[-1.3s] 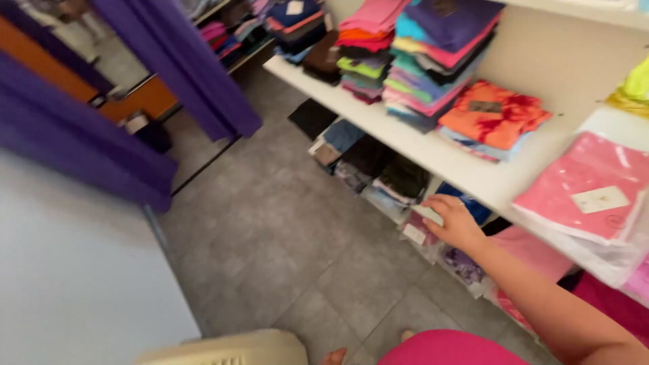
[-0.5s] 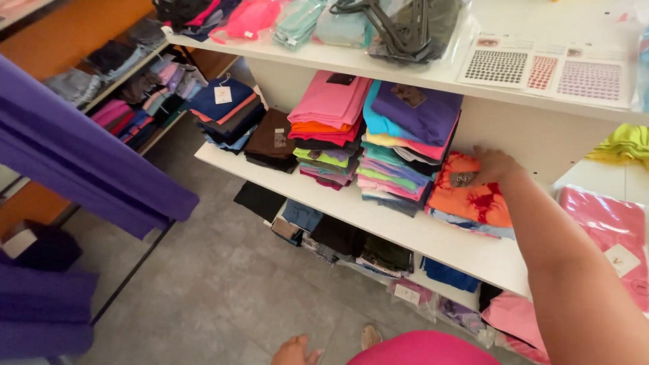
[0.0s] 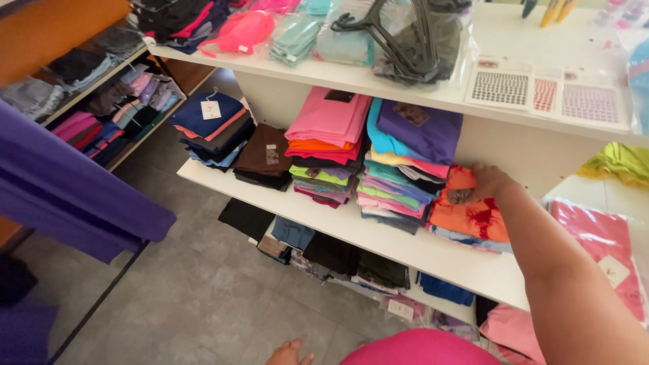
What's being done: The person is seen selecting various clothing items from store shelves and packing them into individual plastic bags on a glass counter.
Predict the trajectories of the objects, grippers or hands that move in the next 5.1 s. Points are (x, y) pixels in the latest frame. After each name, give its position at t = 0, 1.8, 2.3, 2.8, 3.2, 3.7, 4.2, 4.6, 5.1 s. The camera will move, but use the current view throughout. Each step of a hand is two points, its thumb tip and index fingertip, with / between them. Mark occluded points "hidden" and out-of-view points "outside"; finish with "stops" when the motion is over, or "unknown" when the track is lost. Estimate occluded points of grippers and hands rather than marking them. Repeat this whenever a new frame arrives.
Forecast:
orange and red tie-dye garment: (472, 206) outside hidden hidden hidden hidden hidden hidden hidden
left hand: (313, 352)/(300, 342) outside unknown
right hand: (466, 206)/(473, 170) outside unknown

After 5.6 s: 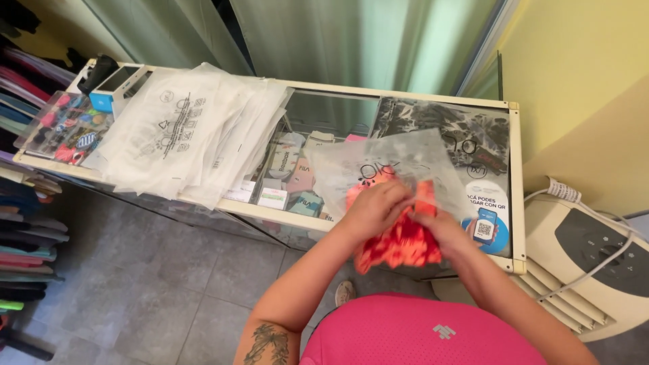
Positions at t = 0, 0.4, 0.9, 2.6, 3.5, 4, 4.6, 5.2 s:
orange and red tie-dye garment: (402, 233) (391, 190) (387, 182) (406, 176) (402, 177) (402, 177) (402, 177) (388, 180)
frosted plastic bag with logo: (387, 174) (401, 175) (399, 177) (409, 176) (403, 179) (403, 179) (403, 179) (389, 185)
left hand: (409, 201)/(407, 197) (418, 273)/(421, 237) (413, 275)/(419, 232) (414, 276)/(415, 243) (412, 265)/(416, 230) (428, 259)/(423, 226) (427, 269)/(423, 231) (364, 190)/(358, 175)
right hand: (405, 212)/(408, 207) (417, 204)/(423, 188) (396, 199)/(416, 179) (372, 171)/(351, 162) unknown

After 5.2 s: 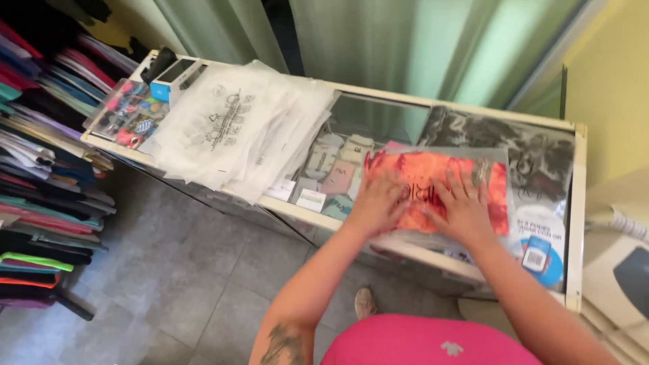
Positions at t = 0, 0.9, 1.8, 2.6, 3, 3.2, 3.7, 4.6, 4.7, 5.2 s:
left hand: (411, 201)/(405, 185) (378, 239)/(356, 203) (377, 240)/(353, 199) (376, 238)/(357, 203) (433, 246)/(423, 227) (497, 265)/(502, 253) (509, 259)/(501, 251) (388, 233)/(386, 225) (364, 230)/(361, 223) (383, 232)/(365, 208)
right hand: (422, 213)/(432, 181) (419, 248)/(423, 217) (363, 180)/(365, 159) (380, 226)/(382, 192) (526, 244)/(527, 254) (515, 247)/(513, 251) (514, 249)/(508, 254) (510, 258)/(507, 263) (511, 258)/(509, 263) (528, 233)/(531, 243)

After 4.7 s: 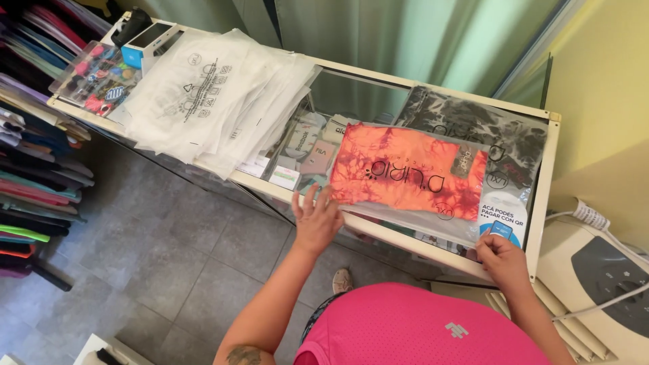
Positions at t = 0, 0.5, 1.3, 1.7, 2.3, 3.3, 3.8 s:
orange and red tie-dye garment: (408, 171) (407, 174) (407, 168) (407, 168) (407, 168) (410, 173) (480, 126)
frosted plastic bag with logo: (407, 179) (407, 180) (407, 174) (407, 174) (407, 174) (409, 178) (477, 131)
left hand: (337, 212)/(334, 205) (354, 214)/(338, 190) (428, 170)/(424, 142) (426, 168)/(423, 142) (409, 161)/(401, 132) (352, 164)/(337, 165) (411, 111)/(398, 106)
right hand: (479, 245)/(476, 249) (494, 220)/(497, 230) (425, 165)/(430, 143) (424, 165)/(429, 143) (422, 163)/(429, 142) (473, 192)/(486, 195) (541, 158)/(553, 157)

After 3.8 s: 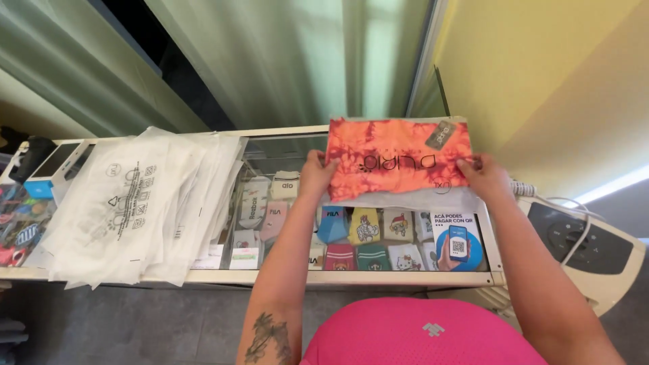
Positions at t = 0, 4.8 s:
orange and red tie-dye garment: (400, 157) (359, 179)
frosted plastic bag with logo: (400, 162) (370, 179)
frosted plastic bag with logo: (117, 203) (134, 203)
left hand: (337, 162)/(325, 160) (165, 227)/(159, 226)

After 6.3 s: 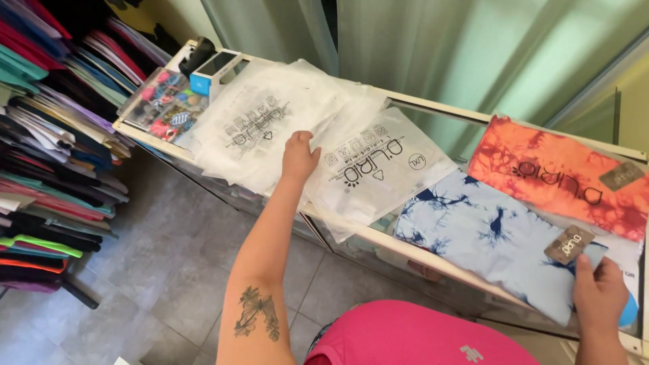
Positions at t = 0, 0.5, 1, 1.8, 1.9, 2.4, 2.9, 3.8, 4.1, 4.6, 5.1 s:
blue tie-dye garment: (499, 235) (495, 236) (495, 236) (495, 236) (495, 236) (495, 236) (504, 247) (499, 275) (497, 280) (488, 280) (467, 259)
frosted plastic bag with logo: (373, 165) (371, 168) (368, 178) (455, 140) (454, 142) (444, 161) (444, 161) (445, 163) (439, 166) (440, 174) (467, 182)
left hand: (321, 150)/(314, 141) (344, 238)/(341, 237) (346, 243)/(344, 242) (347, 157)/(356, 148) (352, 173)/(360, 164) (375, 205)/(370, 202) (422, 221)/(411, 218) (447, 224)/(446, 219) (427, 207)/(423, 209) (444, 210)/(436, 208) (474, 202)/(467, 198)
right hand: (585, 258)/(594, 258) (410, 253)/(409, 238) (359, 238)/(361, 230) (568, 143)/(568, 131) (578, 168)/(577, 160) (574, 240)/(590, 238) (558, 250)/(571, 262) (508, 280)/(527, 270) (525, 287)/(528, 273) (516, 295)/(518, 281) (485, 257)/(501, 252)

